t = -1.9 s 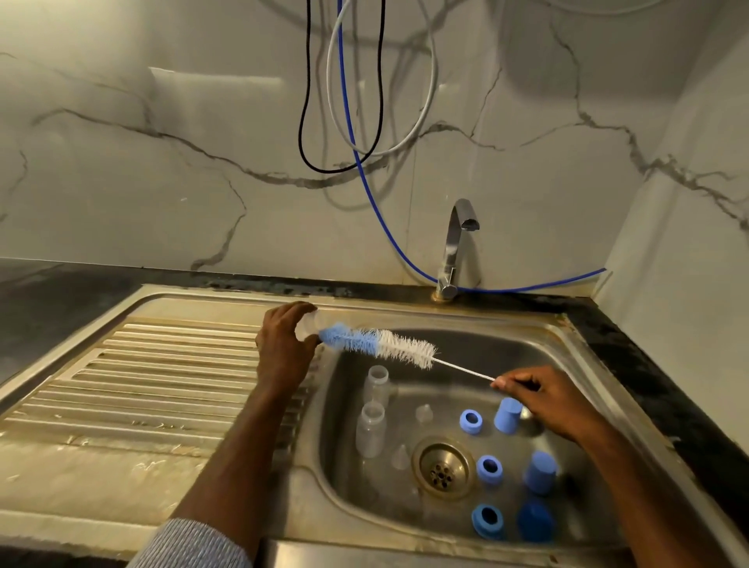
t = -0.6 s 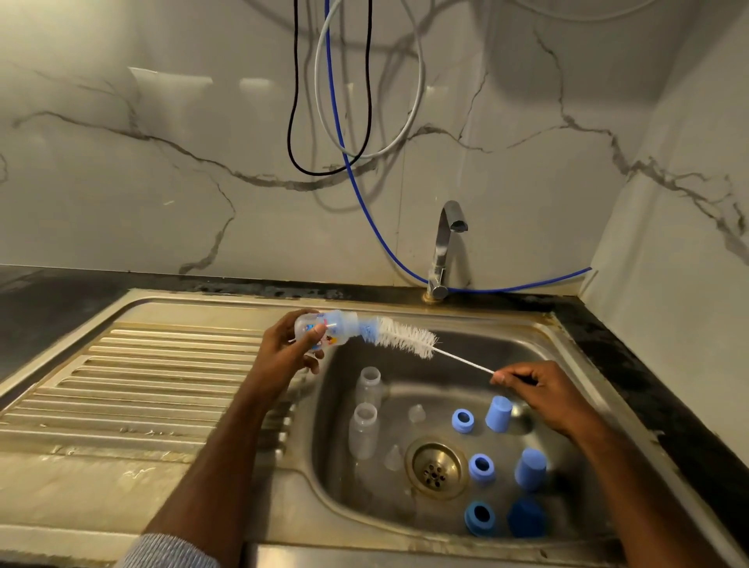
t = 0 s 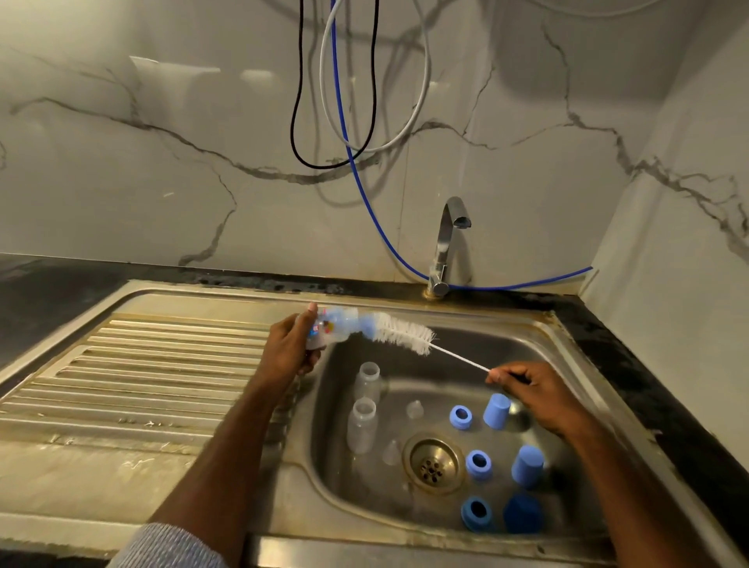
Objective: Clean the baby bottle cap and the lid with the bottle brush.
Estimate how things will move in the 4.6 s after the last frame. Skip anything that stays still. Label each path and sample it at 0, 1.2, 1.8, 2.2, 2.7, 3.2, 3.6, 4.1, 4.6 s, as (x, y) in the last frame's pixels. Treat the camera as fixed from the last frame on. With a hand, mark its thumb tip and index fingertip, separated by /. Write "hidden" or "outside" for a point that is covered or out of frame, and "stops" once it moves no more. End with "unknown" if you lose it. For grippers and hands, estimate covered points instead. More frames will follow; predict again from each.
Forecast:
clear baby bottle with colorful print: (331, 327) (319, 323) (321, 322) (333, 326) (336, 334) (336, 327) (332, 332) (337, 345) (336, 328)
left hand: (314, 307)/(328, 326) (294, 299)/(308, 328) (299, 300)/(308, 331) (309, 303)/(317, 330) (320, 320)/(328, 297) (317, 309)/(332, 318) (309, 307)/(326, 330) (316, 317)/(323, 308) (319, 309)/(332, 322)
right hand: (494, 374)/(487, 378) (496, 370)/(489, 374) (492, 373)/(486, 385) (482, 374)/(477, 390) (483, 378)/(481, 396) (496, 376)/(490, 384) (482, 379)/(475, 385) (489, 379)/(484, 392) (497, 377)/(489, 377)

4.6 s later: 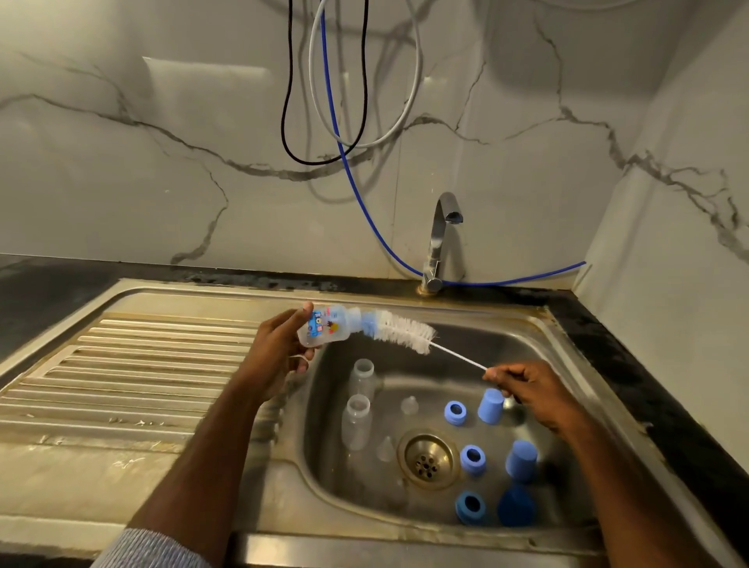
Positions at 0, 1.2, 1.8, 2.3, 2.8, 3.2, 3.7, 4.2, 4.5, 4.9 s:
blue and white bottle brush: (404, 331) (396, 328) (393, 339) (412, 327) (398, 330) (386, 329) (390, 341) (388, 348) (390, 339) (381, 352)
clear baby bottle with colorful print: (329, 324) (329, 327) (330, 334) (323, 323) (331, 331) (322, 316) (330, 333) (324, 347) (315, 335) (319, 346)
left hand: (311, 306)/(324, 319) (302, 304)/(318, 334) (311, 313)/(317, 301) (300, 300)/(322, 326) (309, 306)/(328, 343) (299, 298)/(312, 302) (322, 311)/(319, 314) (308, 310)/(312, 343) (299, 304)/(309, 332) (307, 309)/(306, 341)
right hand: (490, 372)/(483, 372) (480, 375)/(474, 379) (480, 374)/(474, 386) (497, 368)/(492, 367) (478, 375)/(473, 377) (469, 371)/(466, 375) (476, 359)/(474, 363) (481, 354)/(470, 352) (477, 357)/(468, 354) (467, 363)/(458, 363)

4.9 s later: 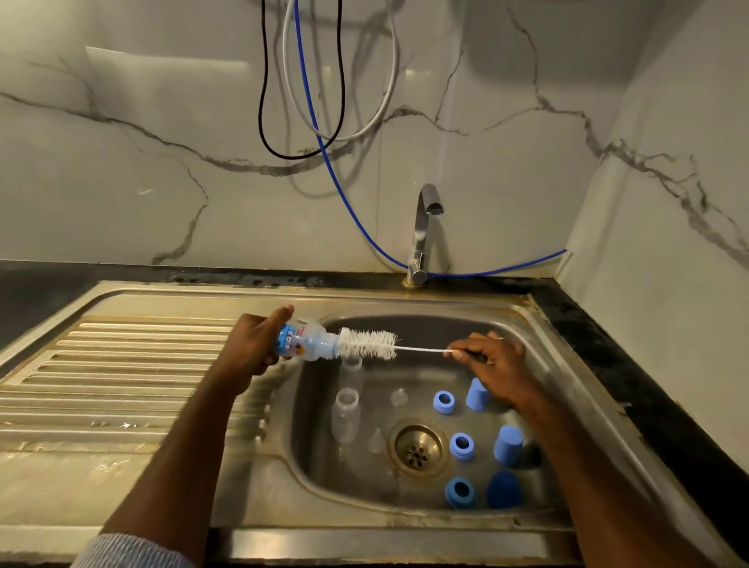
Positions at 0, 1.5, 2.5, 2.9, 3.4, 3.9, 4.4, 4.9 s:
blue and white bottle brush: (367, 344) (392, 333) (367, 305) (374, 304) (363, 298) (370, 277) (369, 295) (363, 279)
clear baby bottle with colorful print: (305, 341) (281, 299) (318, 314) (328, 315) (340, 314) (351, 312) (335, 327) (328, 318)
left hand: (292, 305)/(292, 337) (286, 314)/(270, 282) (318, 309)/(313, 308) (331, 315)/(325, 309) (338, 335)/(337, 300) (353, 333)/(343, 299) (318, 314)/(348, 339) (310, 312)/(341, 333)
right hand: (453, 352)/(443, 353) (473, 362)/(487, 385) (442, 358)/(433, 364) (447, 356)/(439, 363) (434, 357)/(425, 363) (434, 345)/(425, 349) (445, 344)/(436, 342) (438, 344)/(429, 339)

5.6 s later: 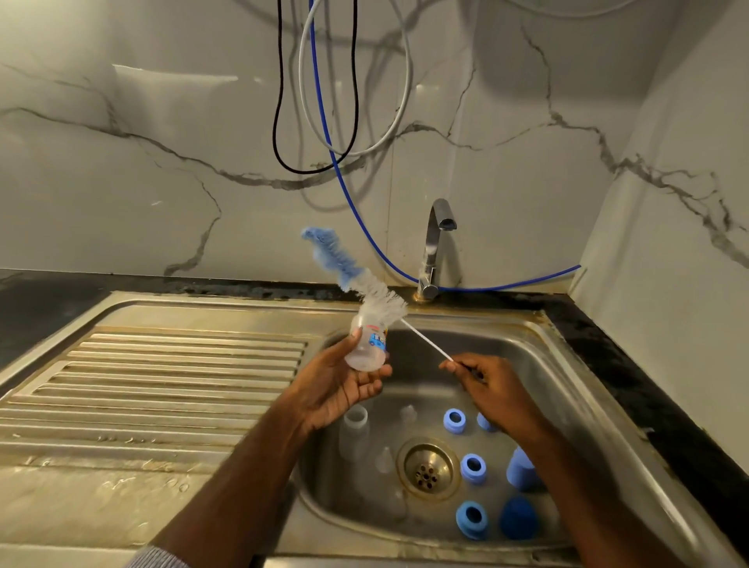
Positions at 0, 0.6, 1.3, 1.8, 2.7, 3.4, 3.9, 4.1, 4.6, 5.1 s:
blue and white bottle brush: (378, 295) (360, 331) (373, 302) (377, 312) (371, 303) (358, 316) (372, 317) (361, 299) (364, 325) (359, 318)
clear baby bottle with colorful print: (367, 341) (353, 339) (367, 345) (357, 348) (364, 342) (361, 343) (357, 341) (362, 341) (352, 345) (365, 349)
left hand: (362, 332)/(380, 346) (342, 331)/(365, 335) (351, 336)/(374, 347) (350, 326)/(368, 342) (349, 335)/(365, 340) (346, 336)/(372, 342) (354, 327)/(364, 332) (344, 331)/(377, 346) (338, 332)/(360, 337) (353, 336)/(379, 346)
right hand: (448, 364)/(439, 365) (443, 373)/(433, 378) (444, 370)/(434, 375) (451, 369)/(441, 376) (445, 367)/(435, 374) (436, 379)/(428, 393) (447, 378)/(436, 392) (430, 370)/(422, 381) (446, 373)/(436, 382) (434, 379)/(427, 391)

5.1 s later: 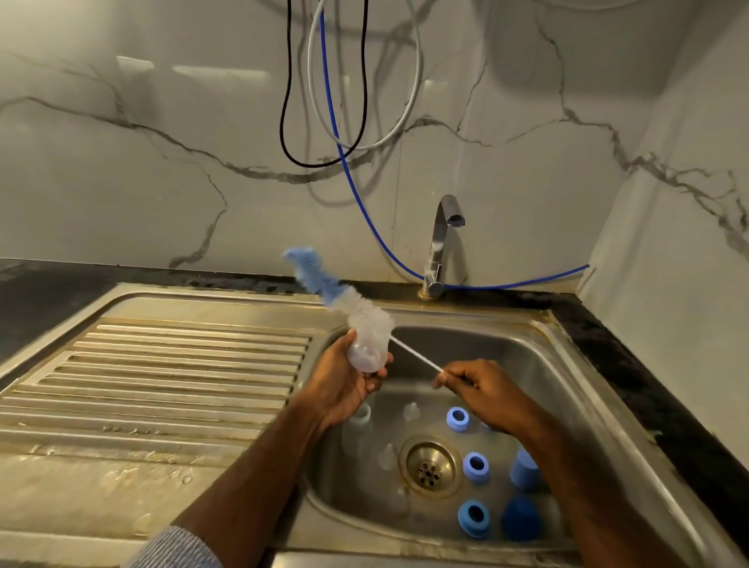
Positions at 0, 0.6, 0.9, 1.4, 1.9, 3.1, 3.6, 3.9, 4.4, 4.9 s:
blue and white bottle brush: (364, 314) (374, 299) (370, 298) (353, 321) (346, 329) (366, 309) (369, 312) (412, 287) (403, 312) (405, 318)
clear baby bottle with colorful print: (370, 345) (369, 339) (366, 336) (360, 332) (358, 328) (356, 327) (356, 327) (369, 358) (370, 443) (363, 457)
left hand: (357, 332)/(384, 342) (354, 331)/(385, 341) (351, 328)/(382, 338) (341, 319)/(360, 328) (340, 319)/(362, 321) (335, 316)/(361, 324) (338, 318)/(361, 324) (376, 355)/(363, 324) (374, 468)/(385, 420) (353, 487)/(379, 439)
right hand: (439, 377)/(431, 389) (441, 373)/(435, 387) (437, 374)/(429, 389) (441, 365)/(435, 382) (435, 367)/(436, 389) (442, 366)/(442, 386) (445, 365)/(445, 387) (475, 357)/(472, 377) (472, 370)/(473, 391) (474, 375)/(475, 398)

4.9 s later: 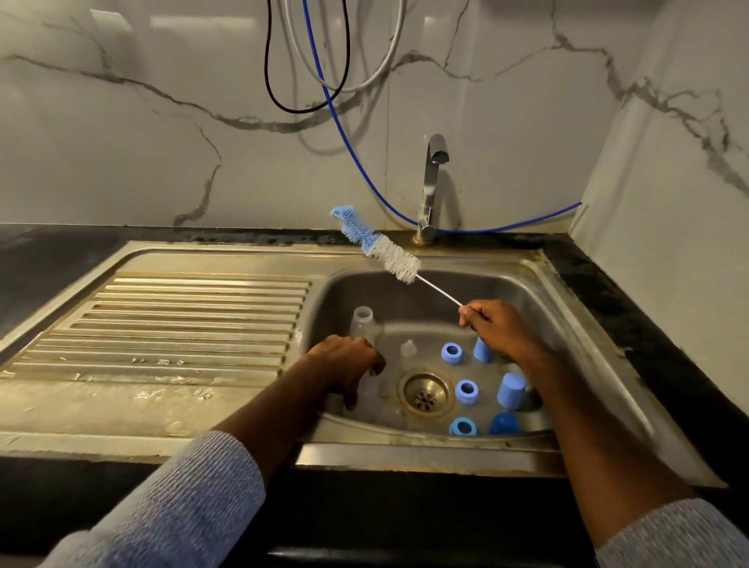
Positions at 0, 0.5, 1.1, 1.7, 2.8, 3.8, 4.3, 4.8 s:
blue and white bottle brush: (397, 259) (395, 261) (395, 261) (396, 256) (368, 244) (368, 245) (370, 238) (365, 238)
clear baby bottle with colorful print: (363, 384) (358, 397) (352, 400) stops
clear bottle nipple: (395, 415) (395, 415) (395, 415) (423, 360) (375, 272) (373, 269) (372, 264) (367, 261)
left hand: (355, 407)/(377, 368) (350, 407)/(369, 371) (397, 399)/(405, 386) (409, 355)/(415, 353) (367, 264)/(381, 271) (366, 262)/(385, 274) (373, 263)/(376, 271) (369, 265)/(370, 265)
right hand: (463, 308)/(463, 328) (462, 309)/(463, 330) (462, 306)/(463, 325) (461, 302)/(460, 322) (428, 305)/(428, 325) (431, 308)/(435, 327) (417, 310)/(424, 334) (409, 312)/(417, 336)

